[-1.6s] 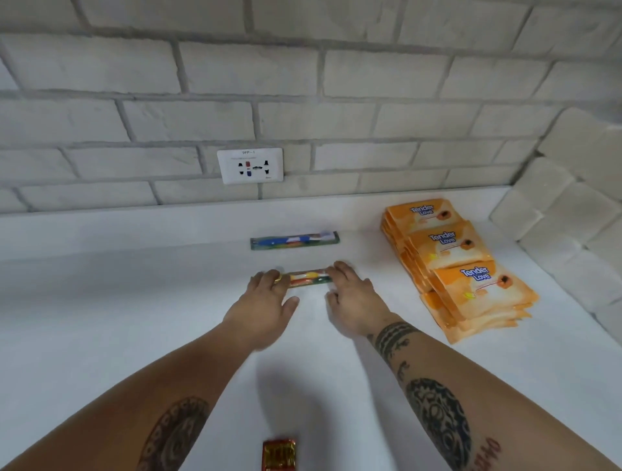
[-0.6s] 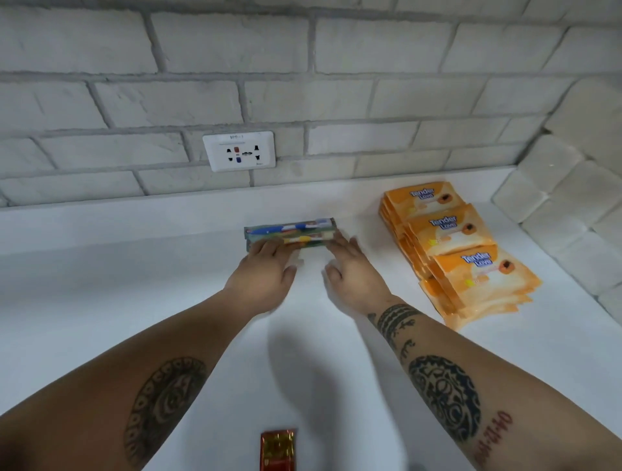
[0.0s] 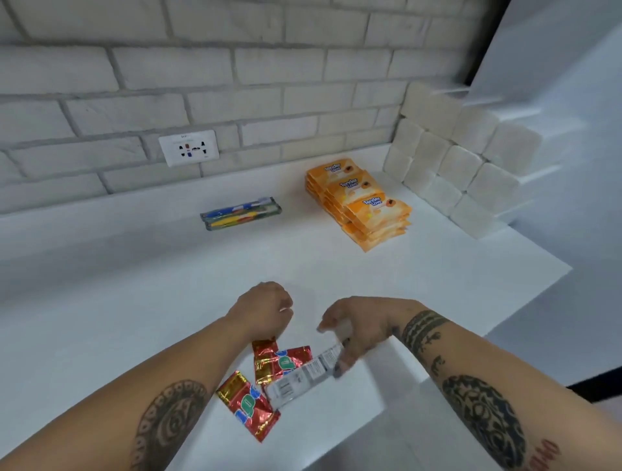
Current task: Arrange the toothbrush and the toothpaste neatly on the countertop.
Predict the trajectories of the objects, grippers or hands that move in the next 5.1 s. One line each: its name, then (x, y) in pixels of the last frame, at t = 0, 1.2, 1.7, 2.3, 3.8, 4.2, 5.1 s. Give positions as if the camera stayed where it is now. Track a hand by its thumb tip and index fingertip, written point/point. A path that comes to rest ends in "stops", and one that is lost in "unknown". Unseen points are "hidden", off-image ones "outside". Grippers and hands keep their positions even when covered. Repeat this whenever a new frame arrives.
green toothbrush in package: (309, 375) (281, 271) (262, 267) (262, 250) (252, 226) stops
red toothpaste sachet: (284, 363) (284, 363) (284, 363) (284, 363) (284, 363) (284, 363) (210, 278)
left hand: (290, 307)/(291, 303) (250, 289)/(250, 275) (236, 272)/(239, 268) (239, 264)/(244, 254) (242, 267)/(245, 261) (251, 335)/(251, 315) (198, 276)/(202, 272)
right hand: (338, 373)/(320, 329) (319, 262)/(318, 253) (289, 253)/(290, 245) (286, 247)/(277, 239) (285, 253)/(279, 241) (269, 343)/(275, 318) (220, 276)/(229, 259)

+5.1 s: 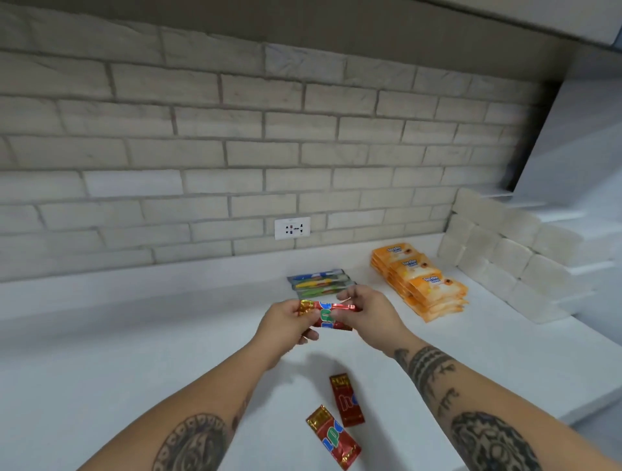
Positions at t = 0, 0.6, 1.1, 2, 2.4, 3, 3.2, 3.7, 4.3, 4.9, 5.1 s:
red toothpaste sachet: (327, 314) (304, 295) (272, 344) (263, 286) stops
red toothpaste sachet: (346, 399) (346, 399) (346, 399) (346, 399) (346, 399) (345, 403) (340, 392) (311, 329) (271, 310) (267, 296) (267, 294)
left hand: (317, 312)/(318, 311) (294, 291)/(293, 288) (261, 342)/(268, 340) (266, 292)/(259, 289) (267, 295)/(263, 284) (314, 344)/(319, 332) (308, 344)/(313, 334) (309, 328)/(310, 321) (267, 313)/(267, 309) (262, 302)/(261, 300) (264, 295)/(261, 299)
right hand: (332, 313)/(339, 303) (319, 287)/(319, 287) (284, 349)/(273, 345) (284, 321)/(276, 311) (298, 325)/(293, 321) (344, 394)/(340, 379) (343, 377)/(343, 371) (320, 321)/(324, 309) (277, 305)/(278, 304) (274, 308)/(273, 295) (274, 308)/(272, 293)

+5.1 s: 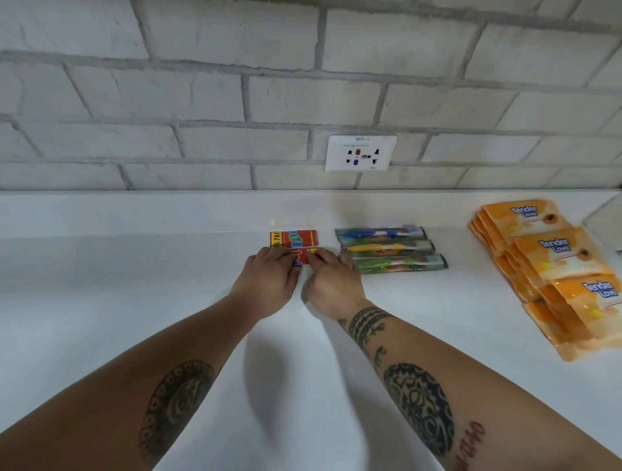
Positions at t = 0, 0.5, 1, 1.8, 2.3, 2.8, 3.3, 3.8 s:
red toothpaste sachet: hidden hidden outside (372, 373) (365, 305) (306, 295) (304, 281) (301, 272)
left hand: (295, 267)/(292, 263) (303, 291)/(304, 276) outside (372, 389)/(394, 388) (377, 312)/(374, 307) (300, 290)/(298, 285) (287, 304)/(294, 290) (294, 285)/(292, 281)
right hand: (309, 284)/(310, 256) (332, 301)/(328, 279) (420, 366)/(412, 343) (395, 395)/(396, 386) (396, 313)/(396, 315) (324, 307)/(323, 289) (316, 294)/(313, 286) (317, 294)/(312, 270)

